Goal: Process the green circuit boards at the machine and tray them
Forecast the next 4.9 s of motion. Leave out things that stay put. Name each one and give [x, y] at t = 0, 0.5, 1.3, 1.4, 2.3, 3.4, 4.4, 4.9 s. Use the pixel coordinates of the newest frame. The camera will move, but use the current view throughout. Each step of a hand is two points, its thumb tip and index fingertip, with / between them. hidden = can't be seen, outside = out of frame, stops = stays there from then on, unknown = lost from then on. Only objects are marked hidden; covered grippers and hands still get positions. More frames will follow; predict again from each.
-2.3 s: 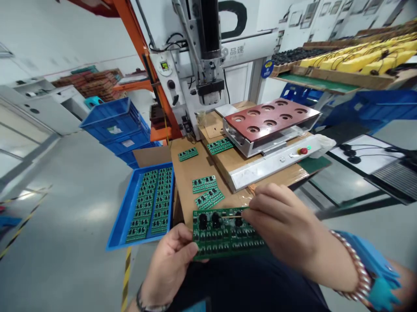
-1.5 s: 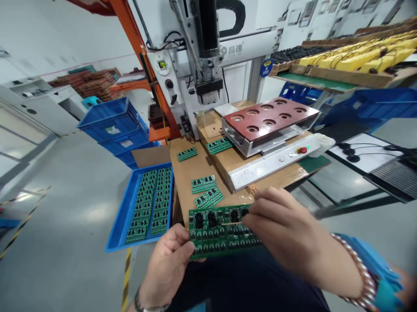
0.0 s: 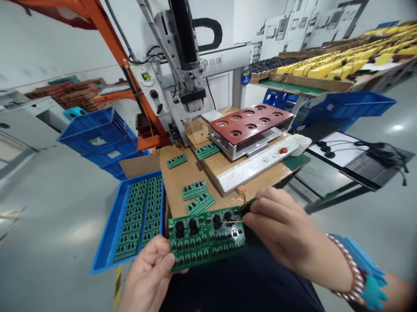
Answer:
thin wooden stick: [233, 222] [234, 217] [234, 220] [234, 220] [232, 218] [234, 221] [233, 223] [240, 217]
right hand: [256, 223]/[245, 228] [255, 217]/[245, 223] [255, 227]/[242, 231] [254, 227]/[241, 232] [252, 217]/[242, 224] [256, 221]/[248, 229] [256, 222]/[247, 230] [263, 217]/[254, 225]

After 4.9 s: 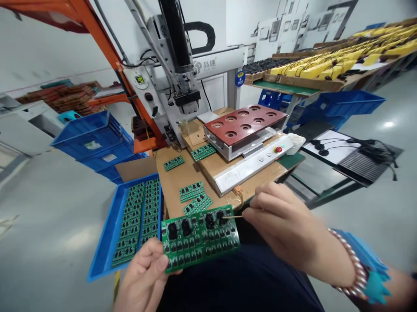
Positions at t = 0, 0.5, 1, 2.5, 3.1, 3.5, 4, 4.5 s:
right hand: [256, 216]/[247, 225] [256, 214]/[248, 222] [255, 218]/[246, 225] [261, 215]/[250, 222] [259, 218]/[251, 225] [258, 219]/[249, 227] [257, 224]/[251, 234] [258, 223]/[252, 234]

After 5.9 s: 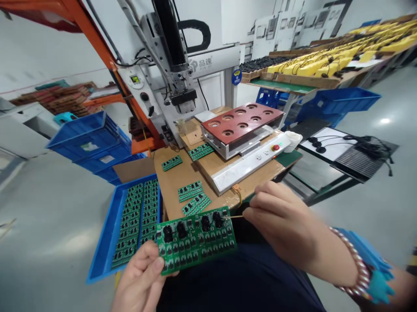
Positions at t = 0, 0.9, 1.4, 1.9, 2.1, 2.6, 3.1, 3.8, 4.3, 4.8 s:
green circuit board: [196, 240] [168, 192] [177, 173] stops
green circuit board: [190, 190] [190, 190] [190, 190] [190, 189] [188, 190] [171, 200] [197, 239] [174, 195] [185, 184] [185, 184]
thin wooden stick: [235, 217] [221, 193] [211, 177] [220, 187] [231, 194] [216, 217] [209, 231] [228, 197] [223, 190] [226, 193]
left hand: [163, 255]/[158, 259] [151, 200]/[148, 200] [165, 174]/[168, 175] [179, 195]/[181, 197] [178, 192]/[179, 193] [157, 211]/[158, 209] [180, 259]/[172, 257] [162, 201]/[164, 200] [172, 197]/[173, 197] [190, 216]/[192, 217]
right hand: [255, 218]/[247, 225] [235, 194]/[230, 194] [221, 177]/[217, 177] [232, 190]/[226, 188] [245, 195]/[236, 195] [232, 219]/[226, 218] [231, 232]/[219, 234] [240, 200]/[234, 199] [234, 193]/[229, 190] [239, 196]/[233, 194]

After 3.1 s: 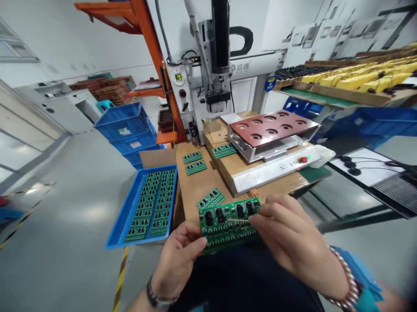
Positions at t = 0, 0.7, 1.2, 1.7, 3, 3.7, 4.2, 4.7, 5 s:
green circuit board: [229, 224] [193, 187] [203, 180] stops
green circuit board: [192, 158] [192, 158] [192, 158] [192, 158] [192, 158] [189, 148] [191, 150] [191, 156] [191, 156]
thin wooden stick: [240, 220] [253, 196] [247, 188] [251, 192] [231, 174] [231, 175] [231, 173] [231, 170] [237, 172]
left hand: [208, 239]/[199, 236] [181, 189]/[182, 189] [189, 188]/[189, 189] [203, 209]/[205, 211] [184, 166]/[185, 167] [178, 155]/[179, 156] [179, 157]/[180, 157] [189, 155]/[191, 156] [215, 156]/[216, 156]
right hand: [261, 226]/[251, 224] [267, 201]/[261, 198] [259, 193]/[254, 190] [264, 197]/[259, 193] [236, 176]/[233, 173] [236, 176]/[235, 175] unknown

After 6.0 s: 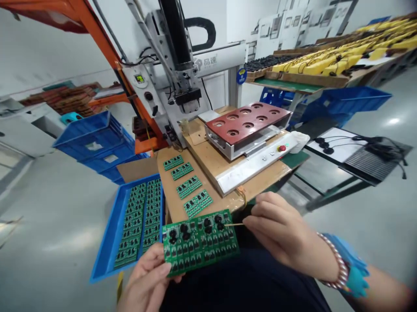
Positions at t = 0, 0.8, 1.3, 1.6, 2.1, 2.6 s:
green circuit board: [200, 242] [197, 249] [197, 250] [198, 251] [199, 254] [199, 255]
thin wooden stick: [235, 224] [236, 233] [235, 234] [233, 234] [234, 231] [236, 232]
left hand: [171, 260]/[173, 253] [164, 269]/[167, 259] [165, 269]/[168, 262] [168, 272]/[170, 266] stops
right hand: [257, 226]/[245, 228] [260, 236]/[249, 238] [259, 237]/[247, 239] [257, 237]/[245, 239] [256, 234]/[245, 234] [258, 235]/[248, 237]

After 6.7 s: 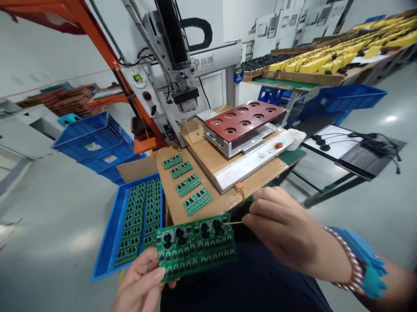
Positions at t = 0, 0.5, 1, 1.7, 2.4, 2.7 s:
thin wooden stick: [234, 223] [234, 227] [233, 231] [235, 227] [226, 231] [224, 236]
left hand: [166, 264]/[168, 255] [166, 263]/[167, 258] [166, 265]/[168, 257] [168, 266]/[169, 259] [173, 269]/[171, 272] [173, 270]/[172, 273]
right hand: [255, 226]/[247, 230] [257, 230]/[247, 233] [256, 234]/[244, 236] [259, 230]/[253, 238] [253, 233]/[237, 236] [249, 238]/[236, 240]

